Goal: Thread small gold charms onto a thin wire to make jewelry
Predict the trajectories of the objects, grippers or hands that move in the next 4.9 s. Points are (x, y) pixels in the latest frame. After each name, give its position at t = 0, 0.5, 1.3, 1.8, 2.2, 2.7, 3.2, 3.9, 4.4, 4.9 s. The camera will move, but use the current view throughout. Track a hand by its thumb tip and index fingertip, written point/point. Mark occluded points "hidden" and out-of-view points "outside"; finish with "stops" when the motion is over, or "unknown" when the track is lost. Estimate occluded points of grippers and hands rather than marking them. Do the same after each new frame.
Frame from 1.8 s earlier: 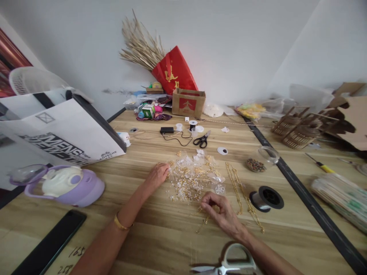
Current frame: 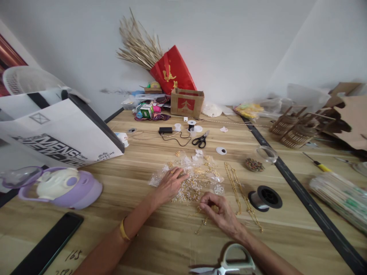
left hand: (178, 182)/(190, 177) (180, 172)/(187, 166) (176, 172)/(185, 167) (191, 180)/(192, 171) (191, 178)/(192, 172) (183, 175)/(188, 172) (180, 179)/(187, 171) (204, 213)/(199, 212) (201, 212)/(196, 214) (198, 211)/(194, 214)
right hand: (201, 203)/(204, 211) (201, 203)/(204, 210) (201, 203)/(204, 210) (201, 204)/(203, 211) (201, 207)/(203, 213) (204, 206)/(205, 211) (205, 200)/(206, 204) (200, 206)/(201, 211) (198, 208)/(199, 212) (198, 210)/(196, 211)

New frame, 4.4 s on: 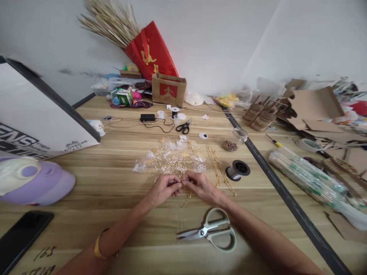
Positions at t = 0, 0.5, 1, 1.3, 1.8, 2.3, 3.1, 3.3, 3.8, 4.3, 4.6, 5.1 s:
left hand: (186, 185)/(182, 189) (183, 185)/(180, 189) (181, 188)/(179, 192) (183, 191)/(180, 196) (183, 191)/(180, 194) (183, 191)/(180, 193) (182, 191)/(179, 192) (180, 194)/(179, 196) (171, 191)/(171, 193) (176, 195)/(177, 199) stops
right hand: (183, 182)/(184, 187) (183, 185)/(181, 187) (183, 189)/(183, 190) (183, 191)/(184, 193) (184, 191)/(185, 193) (181, 189)/(184, 192) (182, 190)/(183, 192) (181, 191)/(182, 194) (189, 175)/(190, 180) (198, 179)/(198, 179) stops

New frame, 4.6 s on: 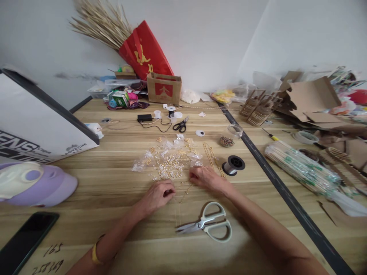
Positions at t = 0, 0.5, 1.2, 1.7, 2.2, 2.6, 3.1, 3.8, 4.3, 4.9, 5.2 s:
thin wire strung with gold charms: (185, 190) (185, 190) (185, 190) (180, 193) (179, 197) (178, 198) (178, 198) (180, 199) stops
left hand: (173, 193)/(175, 197) (172, 194)/(174, 198) (175, 191)/(173, 193) (177, 188)/(175, 190) (179, 189)/(174, 192) (177, 187)/(176, 189) (178, 186)/(176, 188) (178, 189)/(176, 191) (179, 192)/(177, 191) (178, 191)/(179, 194) (177, 193)/(176, 197)
right hand: (193, 178)/(193, 180) (195, 177)/(194, 178) (191, 177)/(190, 179) (176, 191)/(178, 189) (176, 191)/(177, 189) (179, 190)/(176, 188) (180, 189)/(178, 190) (181, 189)/(180, 191) (178, 188)/(180, 190) (181, 189)/(181, 193) (179, 193)/(180, 195)

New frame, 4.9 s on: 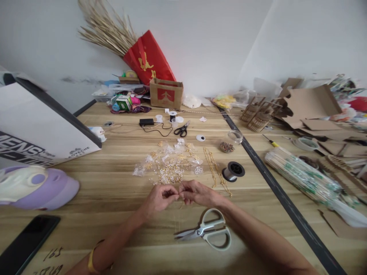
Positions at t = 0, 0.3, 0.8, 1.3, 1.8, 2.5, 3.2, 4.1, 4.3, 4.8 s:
thin wire strung with gold charms: (182, 203) (182, 204) (186, 195) (187, 193) (186, 194) (185, 194) stops
right hand: (181, 195)/(182, 199) (179, 199)/(180, 201) (194, 183)/(192, 184) (229, 190)/(228, 193) (215, 187)/(216, 191) (207, 177)/(207, 178) (212, 182)/(211, 183) (214, 181)/(213, 183) (220, 183)/(219, 186) (239, 191)/(240, 195)

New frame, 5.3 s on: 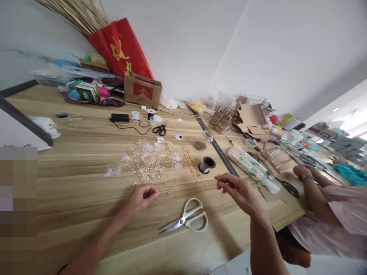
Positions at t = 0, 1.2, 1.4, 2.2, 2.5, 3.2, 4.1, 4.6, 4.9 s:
thin wire strung with gold charms: (169, 190) (163, 197) stops
left hand: (159, 195)/(156, 198) (159, 192)/(157, 195) (159, 191)/(157, 195) (160, 190)/(157, 192) stops
right hand: (219, 184)/(214, 181) (165, 188)/(162, 192) (165, 188)/(164, 193) (166, 190)/(164, 193) (165, 190)/(164, 193) (166, 191)/(165, 194) (165, 191)/(163, 193) stops

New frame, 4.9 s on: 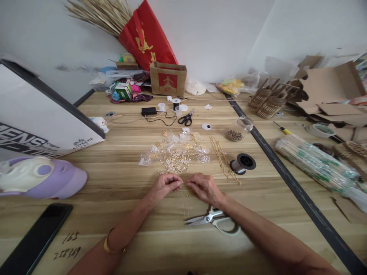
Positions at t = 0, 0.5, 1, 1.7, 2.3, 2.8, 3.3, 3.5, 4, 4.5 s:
thin wire strung with gold charms: (188, 191) (187, 191) (188, 192) (188, 193) (188, 193) (188, 193) (186, 192) (186, 191) (195, 182) (194, 182)
large black spool of wire: (243, 163) (243, 163) (243, 163) (243, 163) (243, 163) (243, 163) (243, 163) (243, 163) (239, 166) (249, 160)
left hand: (184, 183)/(182, 185) (184, 183)/(182, 185) (184, 184)/(183, 185) (184, 184)/(184, 187) (186, 184)/(185, 188) (186, 184)/(186, 187) (186, 183)/(183, 188) (186, 182)/(184, 187) (184, 182)/(183, 186) (177, 179)/(177, 183)
right hand: (189, 184)/(186, 185) (189, 184)/(188, 187) (188, 184)/(188, 188) (187, 186)/(186, 187) (187, 187)/(185, 186) (188, 186)/(186, 185) (188, 187)/(186, 185) (189, 187)/(187, 185) (240, 170)/(227, 157) (245, 158)/(246, 143)

